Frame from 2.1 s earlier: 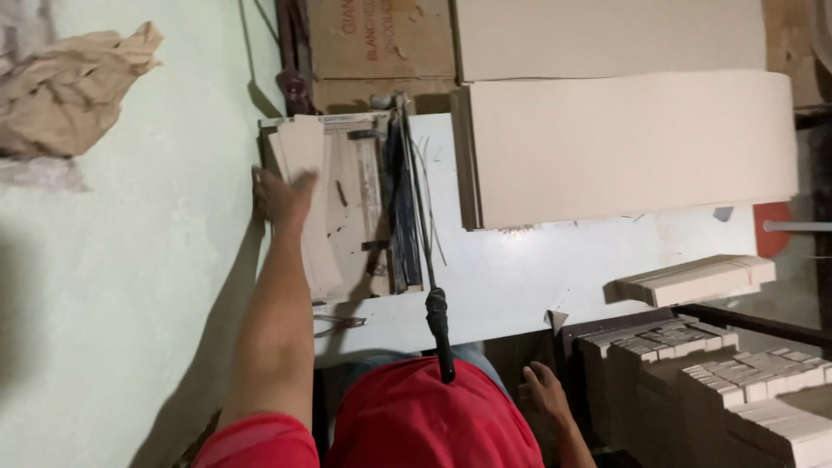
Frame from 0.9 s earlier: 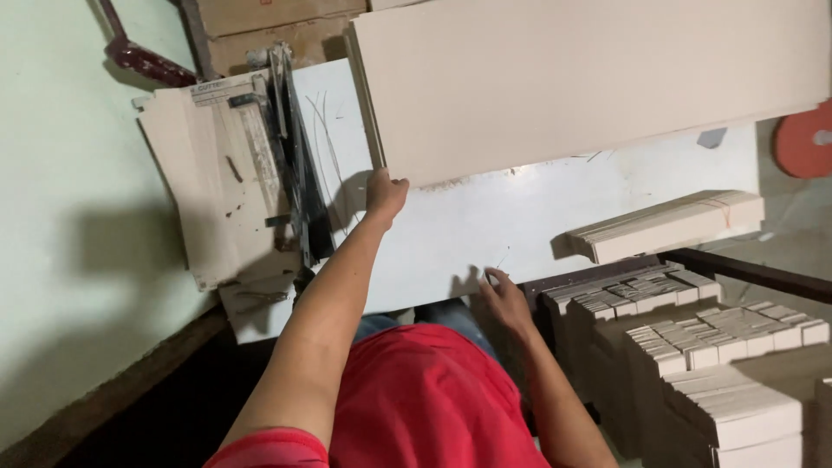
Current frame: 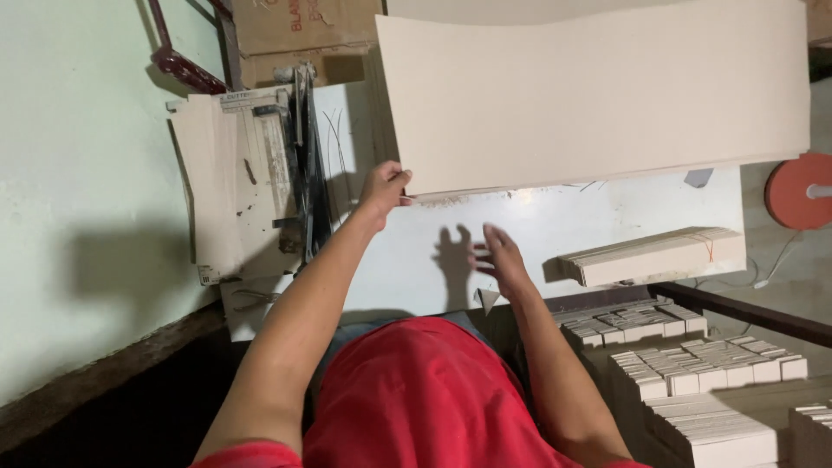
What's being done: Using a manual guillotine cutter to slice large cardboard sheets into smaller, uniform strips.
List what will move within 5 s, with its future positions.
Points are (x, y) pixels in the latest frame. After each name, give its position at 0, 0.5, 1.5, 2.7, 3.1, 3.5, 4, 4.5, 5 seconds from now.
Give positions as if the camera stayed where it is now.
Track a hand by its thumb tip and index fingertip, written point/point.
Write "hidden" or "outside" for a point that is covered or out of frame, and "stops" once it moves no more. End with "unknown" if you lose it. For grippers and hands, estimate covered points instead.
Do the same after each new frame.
large cardboard sheet: (598, 97) (578, 151) (497, 175) (476, 177) (442, 156) (409, 135) (394, 127) (384, 128) (400, 135)
cutter blade arm with black handle: (307, 195) (298, 232) (337, 218) (318, 218) (318, 218) (318, 218) (318, 218) (311, 195) (287, 218)
left hand: (407, 175)/(408, 174) (275, 252)/(281, 243) (225, 352)/(230, 348) (258, 296)/(262, 290) (266, 263)/(272, 255) (284, 213)/(279, 175) (297, 216)/(292, 169) (296, 216)/(295, 167) (329, 206)/(337, 199)
right hand: (486, 226)/(486, 229) (476, 225)/(474, 236) (332, 283)/(340, 270) (390, 268)/(397, 272) (351, 244)/(357, 249) (353, 236)/(361, 242) (334, 238)/(340, 252) (303, 301)/(320, 264) (286, 258)/(306, 257)

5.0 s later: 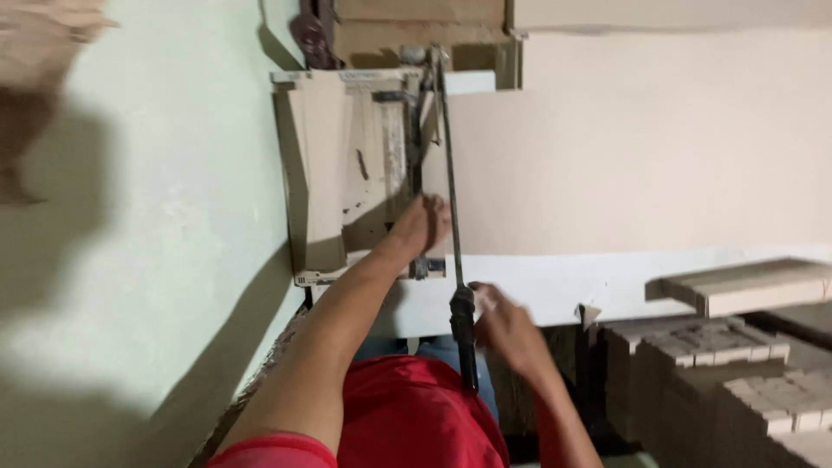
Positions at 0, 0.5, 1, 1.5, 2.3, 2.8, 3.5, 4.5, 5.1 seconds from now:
large cardboard sheet: (643, 169) (639, 169) (668, 181) (652, 175) (658, 171) (658, 171) (663, 188) (639, 173) (649, 178)
cutter blade arm with black handle: (456, 234) (456, 234) (456, 234) (456, 234) (439, 196) (448, 236) (448, 236) (448, 236) (443, 204)
cardboard strip: (435, 162) (364, 174) (358, 162) (358, 162) (358, 162) (358, 162) hidden hidden hidden
cardboard strip: hidden hidden hidden hidden (430, 164) (421, 188) (360, 170) stops
left hand: (450, 211)/(455, 203) (389, 234)/(384, 240) (394, 227)/(391, 215) (436, 231)/(423, 182) (426, 235)/(424, 175) (417, 226)/(416, 226) (400, 212)/(399, 197) (425, 229)/(419, 175) (430, 229)/(430, 171)
right hand: (475, 291)/(470, 282) (437, 249)/(437, 232) (543, 242)/(542, 257) (506, 243)/(503, 253) (437, 306)/(451, 276) (499, 258)/(498, 261) (525, 259)/(527, 263) (477, 276)/(473, 260) (436, 317)/(461, 280)

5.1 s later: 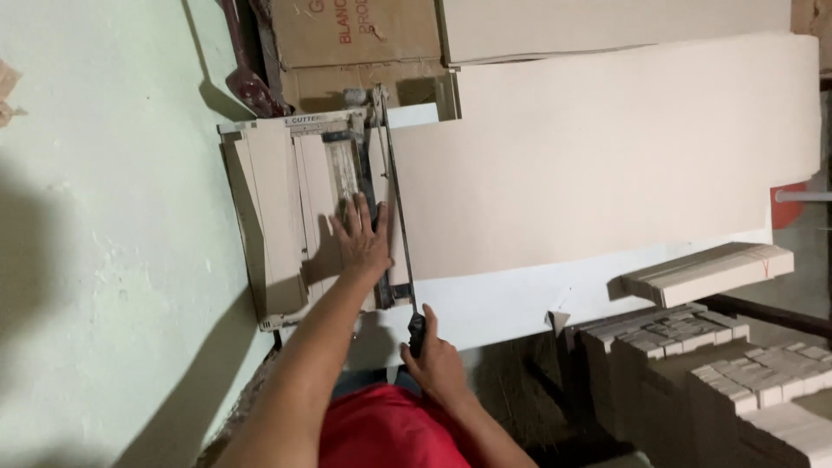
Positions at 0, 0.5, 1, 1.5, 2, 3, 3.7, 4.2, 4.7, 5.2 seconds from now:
large cardboard sheet: (585, 190) (597, 188) (576, 189) (575, 191) (583, 193) (561, 188) (567, 187) (571, 196) (560, 217) (546, 221)
cutter blade arm with black handle: (403, 234) (408, 264) (408, 264) (402, 236) (409, 261) (408, 261) (401, 221) (411, 264) stops
cardboard strip: (389, 204) (336, 220) (318, 207) (318, 207) (318, 207) hidden hidden hidden hidden hidden
cardboard strip: hidden hidden hidden hidden (389, 203) (319, 205) (319, 205) hidden hidden hidden
cardboard strip: hidden hidden hidden hidden hidden hidden (388, 201) (357, 219) (322, 207) (322, 199)
left hand: (391, 260)/(385, 204) (373, 280)/(380, 271) (390, 255)/(380, 208) (388, 265)/(383, 202) (398, 255)/(402, 221) (396, 258)/(380, 204) (391, 258)/(382, 203) (379, 275)/(378, 272) (362, 256)/(354, 238) (359, 268)/(353, 241)
right hand: (406, 346)/(427, 306) (510, 253)/(518, 268) (476, 267)/(472, 275) (400, 353)/(422, 304) (406, 343)/(431, 304) (474, 259)/(472, 270) (409, 333)/(423, 302) (488, 267)/(505, 270) (478, 283)/(483, 290) (486, 284)/(485, 293)

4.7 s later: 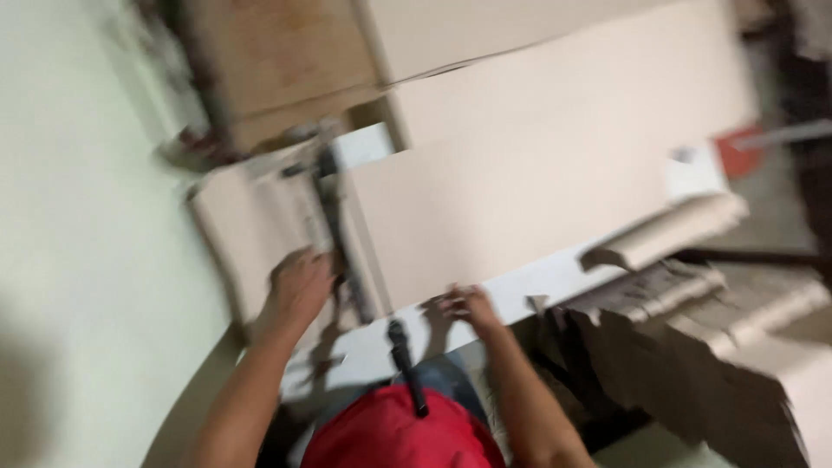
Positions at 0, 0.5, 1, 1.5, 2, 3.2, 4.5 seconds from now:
large cardboard sheet: (514, 208) (498, 214) stops
left hand: (333, 279)/(324, 263) (334, 291)/(324, 266) (344, 323)/(329, 291) (343, 335)/(334, 304) (351, 334)/(346, 319) (350, 386)/(345, 387) (349, 387)/(342, 385)
right hand: (452, 284)/(458, 290) (455, 283)/(457, 292) (457, 317)/(456, 317) (514, 381)/(509, 377) (508, 393)/(503, 386) (495, 379)/(491, 369) (498, 360)/(494, 357)

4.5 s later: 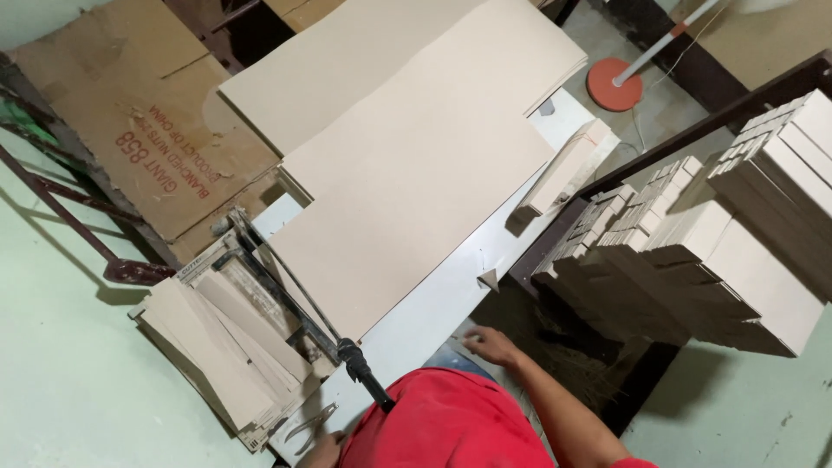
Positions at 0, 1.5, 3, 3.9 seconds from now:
large cardboard sheet: (408, 216) (396, 197) (378, 198) (385, 191)
left hand: (352, 431)/(349, 435) (302, 334)/(301, 329) (314, 321)/(284, 289) (335, 322)/(330, 320)
right hand: (462, 341)/(462, 341) (406, 272)/(414, 276) (378, 313)/(380, 304) (368, 314)/(375, 307)

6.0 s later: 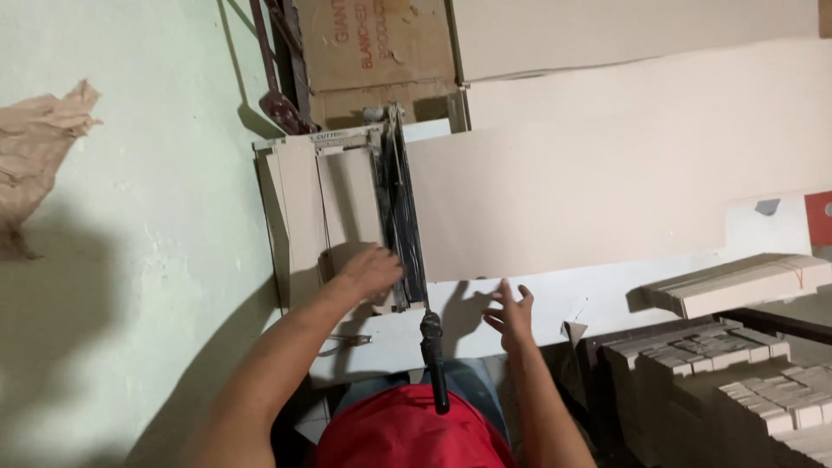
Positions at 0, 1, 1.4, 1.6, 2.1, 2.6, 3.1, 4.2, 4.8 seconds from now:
large cardboard sheet: (567, 198) (557, 216) (546, 199) (549, 202) (555, 197) (562, 204) (541, 197) (547, 205) (535, 219)
cutter blade arm with black handle: (420, 269) (420, 269) (420, 269) (420, 269) (416, 245) (421, 269) stops
cardboard strip: (359, 225) (341, 219) (341, 219) (341, 219) (341, 219) hidden hidden hidden hidden
cardboard strip: hidden hidden hidden hidden (404, 209) (351, 231) (346, 219) (346, 219) hidden
cardboard strip: hidden hidden hidden hidden hidden hidden hidden (402, 219) (348, 225)
left hand: (391, 280)/(395, 275) (387, 253)/(396, 229) (407, 262)/(395, 212) (404, 264)/(394, 210) (407, 262)/(402, 221) (373, 274)/(380, 265) (408, 260)/(398, 216) (413, 249)/(418, 256) (381, 269)/(386, 247)
right hand: (504, 278)/(519, 287) (503, 285)/(507, 294) (484, 276)/(483, 283) (434, 329)/(446, 296) (414, 351)/(443, 307) (522, 264)/(525, 277) (491, 272)/(488, 276) (444, 307)/(448, 298) (490, 286)/(490, 294)

